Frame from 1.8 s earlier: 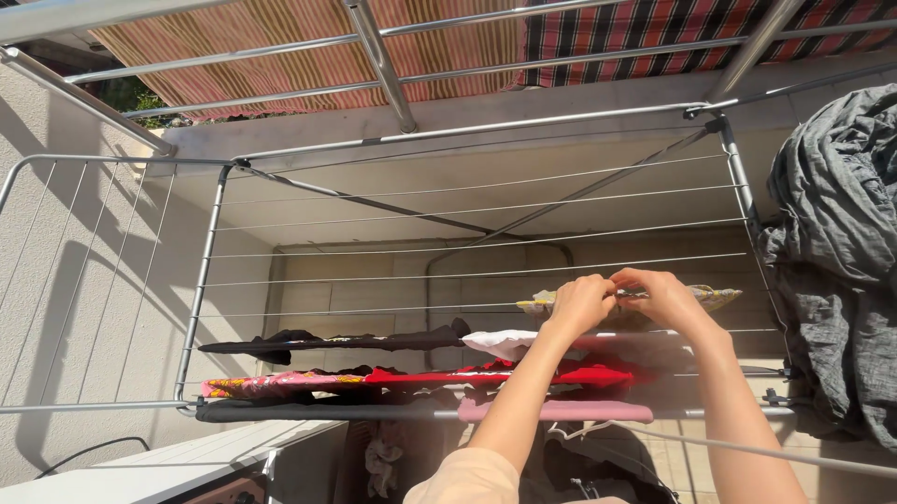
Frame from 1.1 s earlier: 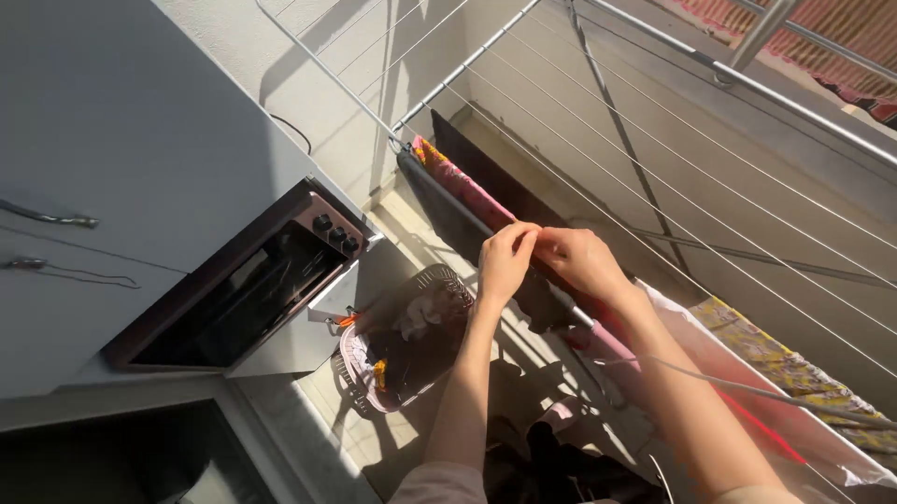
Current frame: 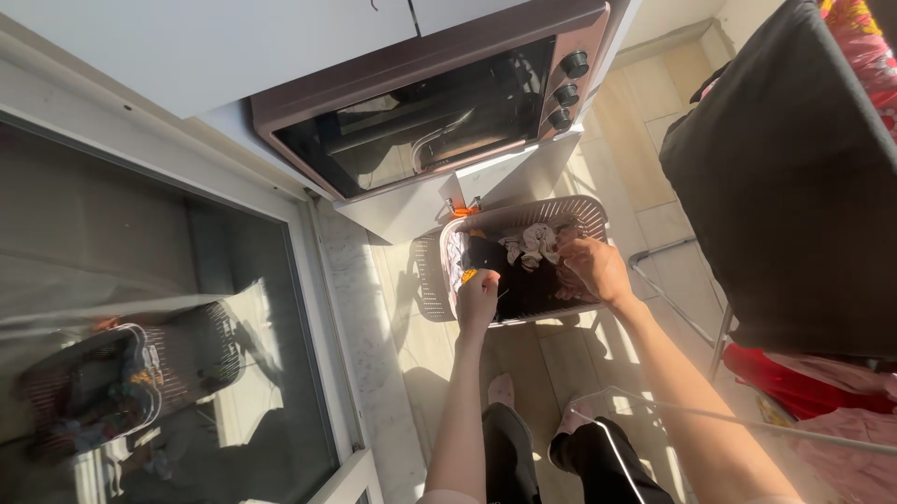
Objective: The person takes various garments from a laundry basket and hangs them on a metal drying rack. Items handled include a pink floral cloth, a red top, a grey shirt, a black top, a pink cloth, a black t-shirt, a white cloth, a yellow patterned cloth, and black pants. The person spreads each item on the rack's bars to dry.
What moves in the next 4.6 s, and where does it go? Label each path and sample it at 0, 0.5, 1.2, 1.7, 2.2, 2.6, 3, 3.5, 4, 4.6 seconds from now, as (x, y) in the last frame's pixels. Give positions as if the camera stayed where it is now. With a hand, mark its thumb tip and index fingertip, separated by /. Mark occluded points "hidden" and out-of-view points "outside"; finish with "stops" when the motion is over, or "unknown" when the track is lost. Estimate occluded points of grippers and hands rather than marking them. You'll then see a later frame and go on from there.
black shirt with white piping: (516, 284) (506, 274) (527, 259) (593, 242) (590, 269) (703, 301) (700, 286) (726, 295) (693, 341) (757, 342)
left hand: (494, 283)/(498, 281) (503, 300)/(494, 293) (512, 296)/(509, 282) (536, 258)/(520, 241) (462, 236)/(491, 214) (825, 345)/(767, 190) (753, 179)/(724, 136) (792, 239)/(792, 219) (801, 294)/(835, 259) (896, 135)/outside
right hand: (567, 265)/(560, 255) (531, 284)/(526, 275) (572, 245)/(567, 243) (738, 213)/(725, 206) outside (783, 376)/(873, 228) outside outside outside (773, 329)/(816, 255)

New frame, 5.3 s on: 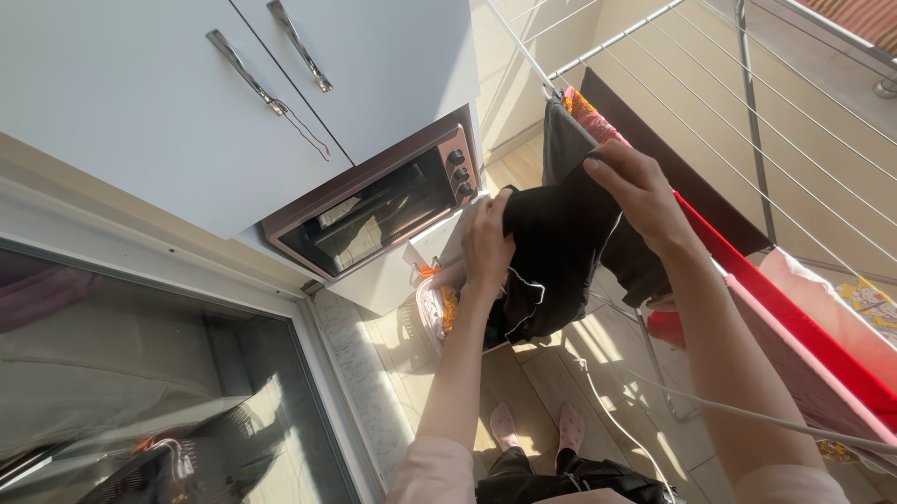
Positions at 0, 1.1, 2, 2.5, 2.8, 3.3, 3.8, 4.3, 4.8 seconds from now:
black shirt with white piping: (554, 252) (561, 265) (586, 264) (648, 155) (674, 95) outside (713, 106) (755, 103) (693, 160)
left hand: (512, 230)/(511, 200) (515, 243)/(512, 239) (598, 212)/(603, 198) (591, 159)/(576, 155) (572, 128)/(552, 131) outside (726, 157)/(721, 149) (673, 146)/(701, 127) (681, 165)/(650, 174)
right hand: (586, 165)/(584, 171) (681, 213)/(680, 206) (617, 254)/(620, 206) (757, 60)/(727, 57) (780, 21)/(759, 15) outside (794, 200)/(802, 167) (855, 137)/(868, 115) (710, 271)/(713, 284)

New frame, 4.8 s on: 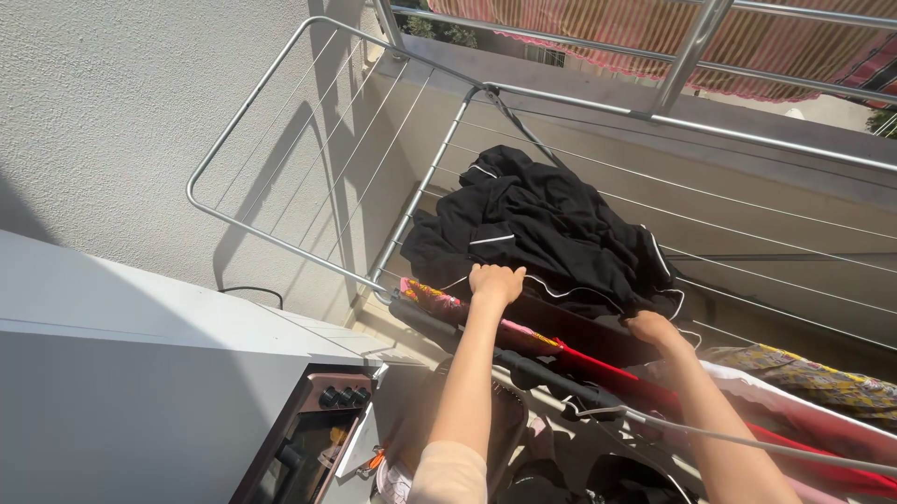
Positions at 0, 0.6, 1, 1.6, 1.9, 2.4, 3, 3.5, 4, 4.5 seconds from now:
black shirt with white piping: (540, 235) (546, 228) (547, 234) (552, 257) (532, 246) (518, 257) (511, 274) (504, 270) (519, 288) (509, 286)
left hand: (528, 271)/(508, 283) (486, 251)/(479, 240) (472, 234)/(452, 220) (443, 246)/(444, 229) (451, 247)/(448, 237) (444, 245)/(432, 242) (424, 232)/(423, 230) (419, 224)/(422, 224) (420, 216)/(424, 223) (488, 263)/(499, 258)
right hand: (621, 317)/(632, 321) (601, 273)/(597, 269) (633, 255)/(651, 226) (666, 320)/(658, 316) (587, 243)/(602, 223) (574, 293)/(574, 283) (588, 287)/(598, 282) (579, 285)/(584, 290) (638, 330)/(635, 325) (540, 298)/(539, 276)

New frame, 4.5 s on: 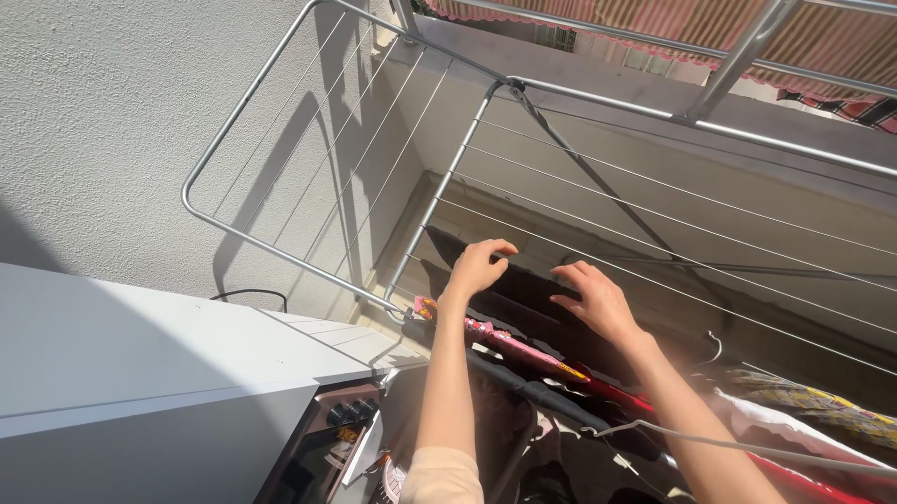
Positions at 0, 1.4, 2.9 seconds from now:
black shirt with white piping: (526, 287) (549, 306) (549, 306)
left hand: (501, 259)/(513, 253) (663, 338)/(676, 333) outside
right hand: (557, 299)/(557, 274) (711, 369)/(703, 368) outside

